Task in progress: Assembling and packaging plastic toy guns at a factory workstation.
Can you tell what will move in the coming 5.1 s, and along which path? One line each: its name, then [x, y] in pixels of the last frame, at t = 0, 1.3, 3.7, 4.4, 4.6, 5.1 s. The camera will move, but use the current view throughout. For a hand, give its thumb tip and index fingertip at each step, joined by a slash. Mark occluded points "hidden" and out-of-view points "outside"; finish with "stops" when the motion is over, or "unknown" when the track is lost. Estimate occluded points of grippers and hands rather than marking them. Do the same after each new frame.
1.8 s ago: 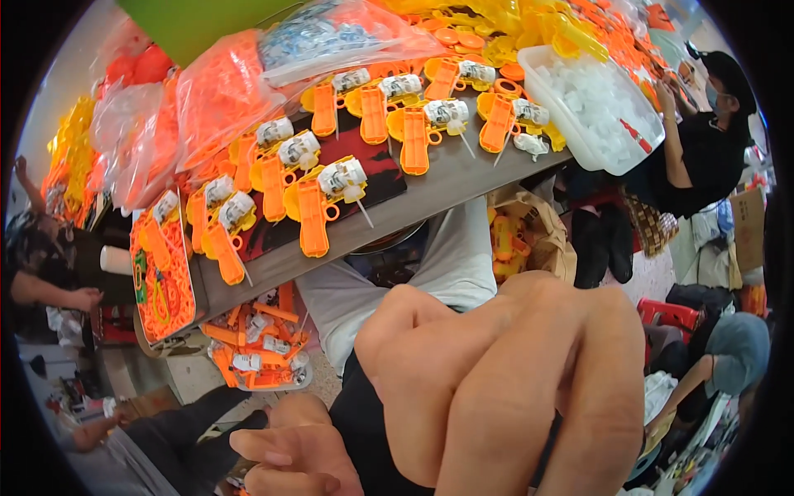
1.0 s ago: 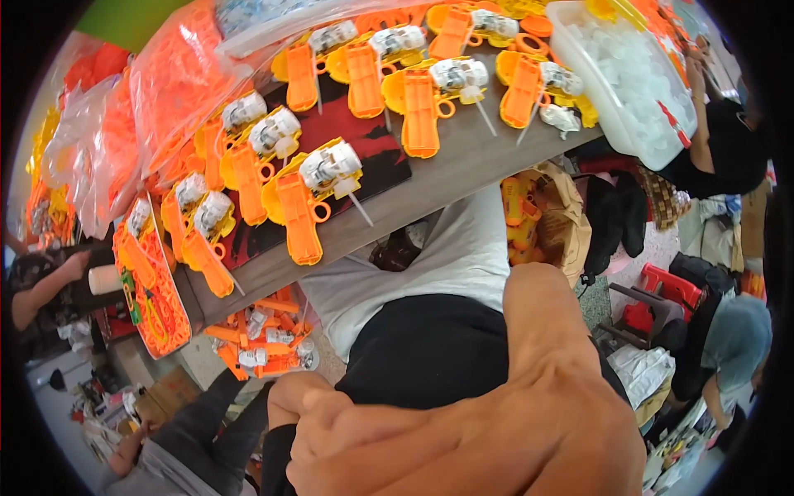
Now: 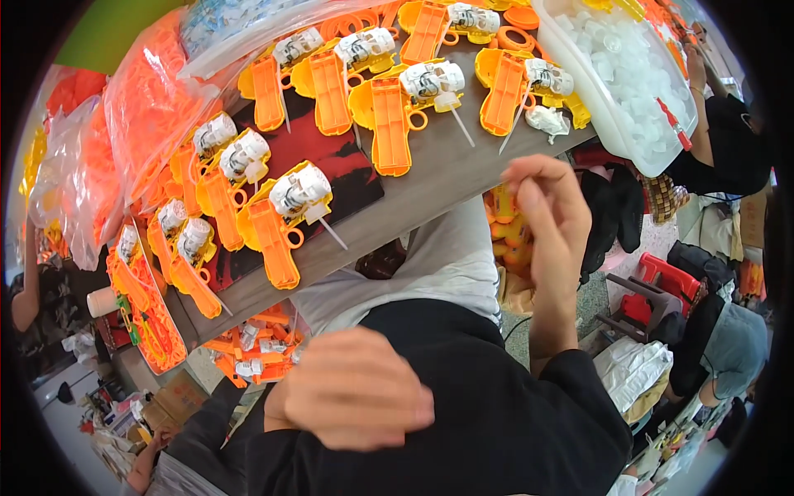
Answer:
small white nozzle part: [547, 120] [433, 223] [527, 193] [554, 109] stops
left hand: [405, 418]/[420, 408] [418, 283]/[417, 249] [414, 293]/[423, 262] [325, 305]/[318, 274] [281, 275]/[265, 252] [330, 227]/[302, 187]
right hand: [529, 193]/[518, 168] [431, 248]/[424, 232] [530, 201]/[529, 187] [560, 120]/[570, 107] [567, 133]/[573, 129] [409, 152]/[411, 147]

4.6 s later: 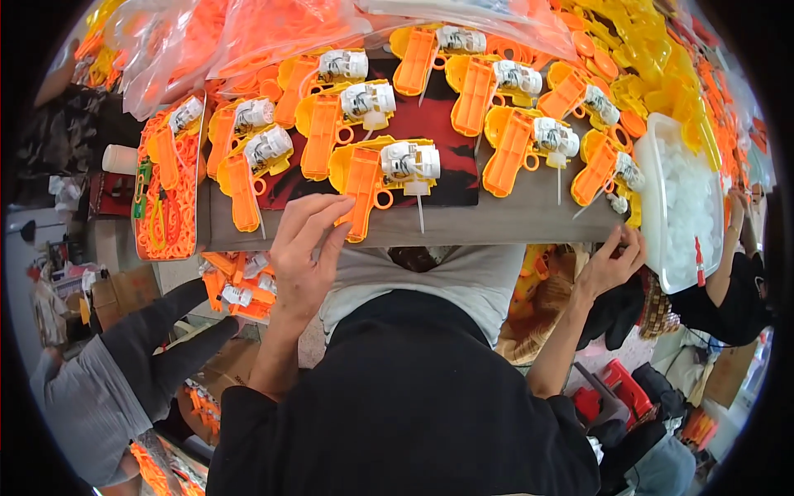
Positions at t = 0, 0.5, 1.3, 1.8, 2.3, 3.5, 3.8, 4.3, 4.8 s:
green toy gun battery grip: [141, 188] [141, 188] [141, 188] [141, 188] [141, 188] [141, 188] [141, 188] [128, 177] [538, 194]
small white nozzle part: [618, 203] [618, 203] [618, 203] [618, 203] [608, 202] hidden hidden hidden [620, 181]
left hand: [350, 230]/[352, 202] [407, 209]/[408, 162] [403, 229]/[408, 172] [415, 137]/[424, 150] [594, 192]/[622, 173] [272, 147]/[267, 136] [134, 203]/[131, 200] [130, 192]/[125, 186] [492, 206]/[507, 169]
right hand: [618, 229]/[623, 228] [508, 183]/[513, 181] [395, 243]/[356, 205] [558, 231]/[557, 216] [609, 211]/[619, 203] [633, 217]/[635, 214] [635, 215]/[628, 207] [607, 206]/[601, 202] [530, 204]/[543, 174]

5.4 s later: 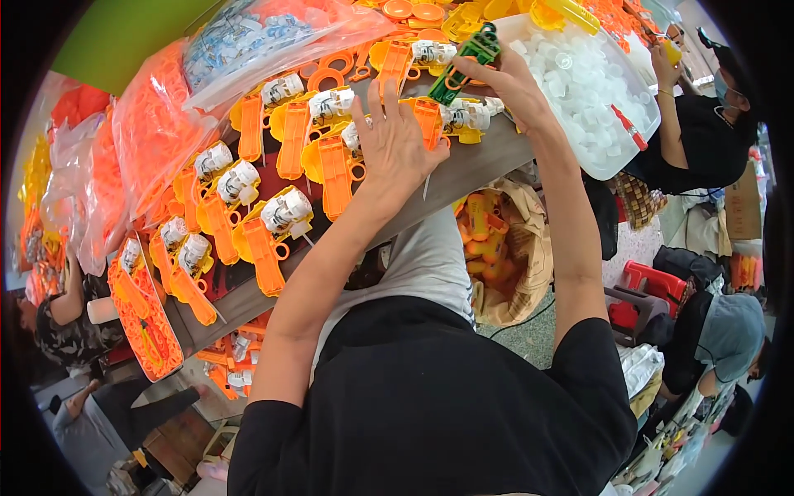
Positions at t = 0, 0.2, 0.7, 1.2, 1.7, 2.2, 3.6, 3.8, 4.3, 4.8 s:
green toy gun battery grip: [465, 63] [449, 63] [437, 62] [453, 5] [408, 12] [409, 14] [322, 96] [334, 85] [300, 63] [294, 66]
left hand: [442, 143]/[403, 113] [440, 140]/[405, 110] [434, 141]/[404, 116] [405, 81]/[371, 62] [407, 77]/[382, 62] [406, 76]/[382, 65] [361, 173]/[319, 160] [355, 173]/[318, 161] [317, 134]/[288, 124] [313, 135]/[292, 131]
right hand: [458, 57]/[459, 52] [438, 63]/[441, 57] [421, 64]/[427, 50] outside [391, 12]/[399, 4] [393, 11]/[399, 7] [307, 108]/[308, 85] [316, 88]/[319, 74] [281, 70]/[290, 60] [276, 75]/[287, 60]

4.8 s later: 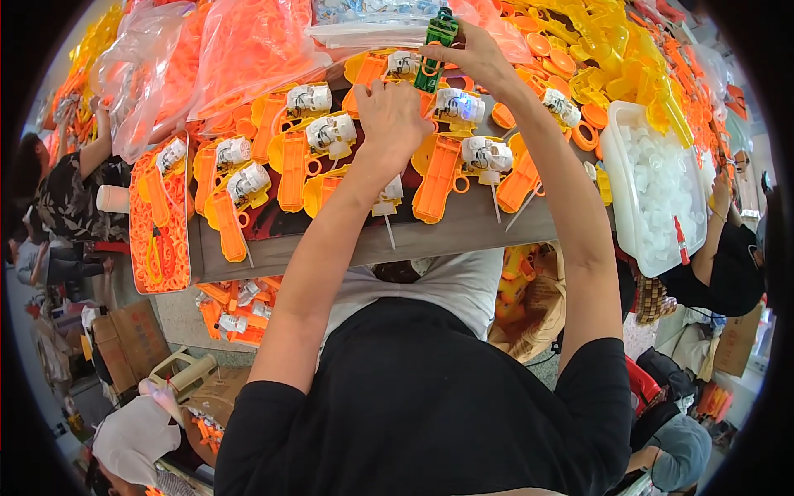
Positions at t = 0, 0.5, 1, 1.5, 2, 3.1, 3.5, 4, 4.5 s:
green toy gun battery grip: [435, 50] [417, 21] [389, 24] [386, 41] [337, 128] [331, 136] [354, 97] [292, 95] [300, 89]
left hand: [421, 122]/[404, 108] [379, 88]/[354, 69] [379, 87]/[363, 74] [372, 88]/[354, 69] [356, 222]/[321, 195] [351, 219]/[325, 202] [316, 190]/[286, 176] [322, 167]/[291, 160] [315, 167]/[288, 160]
right hand: [420, 50]/[430, 40] [404, 14]/[409, 15] [372, 26]/[384, 16] [380, 19]/[389, 19] [321, 134]/[323, 100] [315, 150]/[327, 127] [335, 98]/[344, 82] [275, 102]/[287, 86] [284, 92]/[294, 78]

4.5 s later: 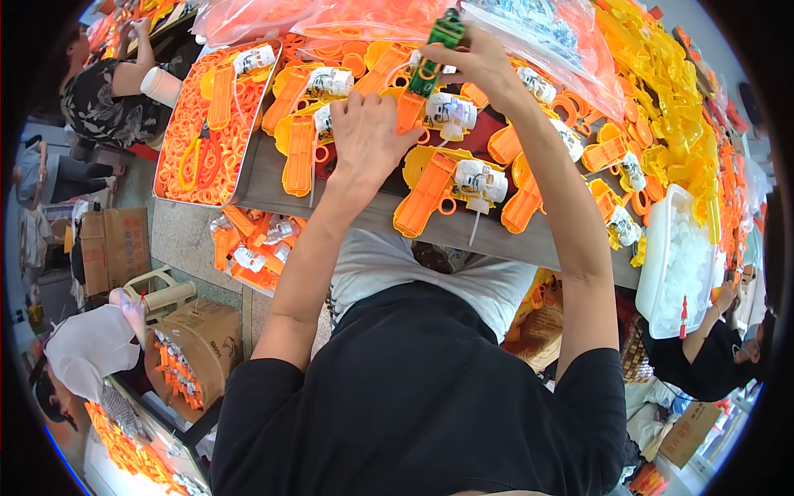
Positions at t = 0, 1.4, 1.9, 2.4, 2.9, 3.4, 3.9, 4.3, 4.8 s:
green toy gun battery grip: [437, 53] [418, 17] [308, 72] [302, 80] [348, 26] [308, 36] [311, 37] [305, 33] [230, 33]
left hand: [411, 132]/[386, 113] [383, 81]/[366, 65] [328, 157]/[290, 137] [322, 157]/[296, 142] [311, 131]/[288, 116] [301, 98]/[297, 93] [299, 100]/[295, 93] [233, 85]/[206, 78] [245, 93]/[220, 87]
right hand: [425, 48]/[431, 39] [405, 14]/[419, 15] [284, 75]/[293, 61] [281, 89]/[293, 71] [322, 25]/[333, 20] [291, 34]/[303, 25] [289, 43]/[308, 29] [284, 34]/[298, 26] [208, 30]/[224, 27]

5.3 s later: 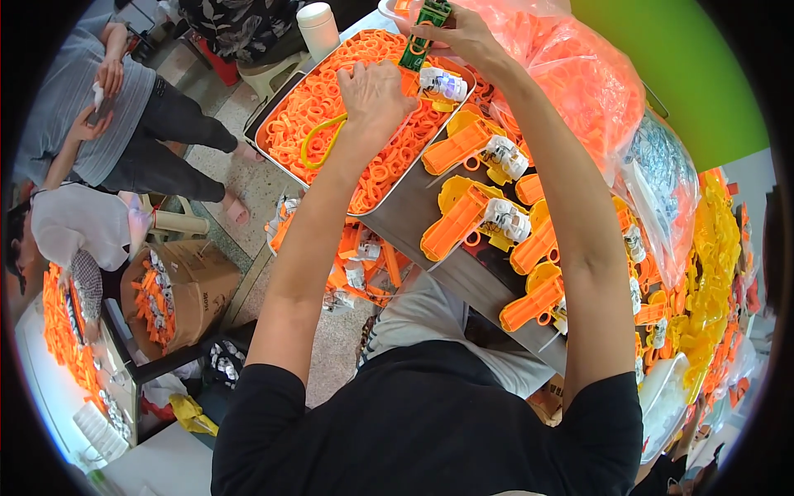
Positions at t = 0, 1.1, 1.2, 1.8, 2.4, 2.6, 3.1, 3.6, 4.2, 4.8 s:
green toy gun battery grip: [424, 32] [312, 84] [310, 88] [345, 103] stops
translucent white plastic cap: hidden hidden hidden hidden hidden [644, 406] [617, 397] [607, 402] [612, 398] [613, 399]
left hand: [411, 103]/[386, 84] [324, 95]/[318, 76] [314, 98]/[306, 77] [426, 155]/[433, 135] [519, 325]/[540, 327] [510, 323]/[532, 323] [554, 350]/[577, 353] [594, 370]/[597, 367] [619, 393]/[623, 394] [615, 393]/[619, 391]
right hand: [411, 30]/[418, 24] [500, 167]/[490, 155] [506, 183]/[497, 167] [665, 404]/[667, 404] [674, 399]/[676, 399] [654, 404]/[653, 397] [618, 403]/[626, 392] [608, 414]/[614, 394] [617, 408]/[615, 392] [618, 403]/[616, 390]

